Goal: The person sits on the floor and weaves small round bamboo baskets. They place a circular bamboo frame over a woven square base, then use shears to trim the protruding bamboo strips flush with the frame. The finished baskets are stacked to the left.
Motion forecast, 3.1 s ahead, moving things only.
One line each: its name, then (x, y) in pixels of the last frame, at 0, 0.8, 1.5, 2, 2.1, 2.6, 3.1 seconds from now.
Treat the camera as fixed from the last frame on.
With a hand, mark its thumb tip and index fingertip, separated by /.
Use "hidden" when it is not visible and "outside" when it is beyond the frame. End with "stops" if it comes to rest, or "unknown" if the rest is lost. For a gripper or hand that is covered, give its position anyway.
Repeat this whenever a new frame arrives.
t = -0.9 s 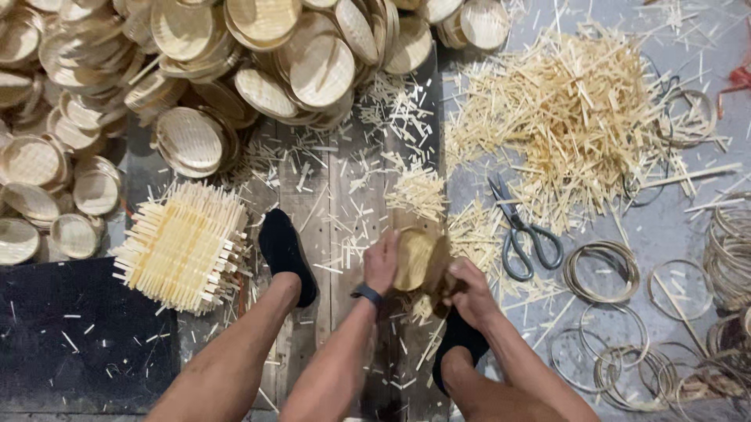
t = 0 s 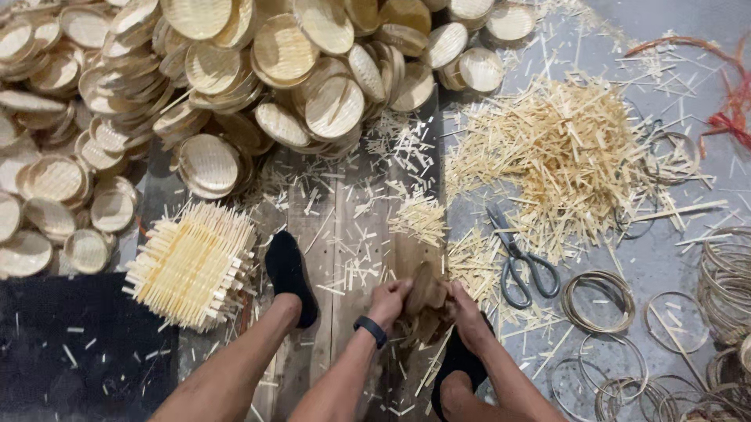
woven square bamboo mat: (191, 265) (190, 265) (388, 268) (410, 277) (409, 282) (425, 273) (426, 282)
woven square bamboo mat: hidden hidden (393, 265) (409, 276) (409, 281) (424, 274) (210, 266)
left hand: (408, 282)/(409, 285) (175, 297)/(163, 308) (357, 263)/(355, 265) (370, 274)/(365, 275) (372, 274)/(370, 273) (375, 277)/(366, 267) (236, 285)/(192, 295)
right hand: (453, 282)/(434, 280) (426, 300)/(426, 307) (467, 275)/(452, 274) (447, 293)/(452, 299) (447, 291)/(449, 295) (482, 276)/(482, 274) (460, 290)/(462, 284)

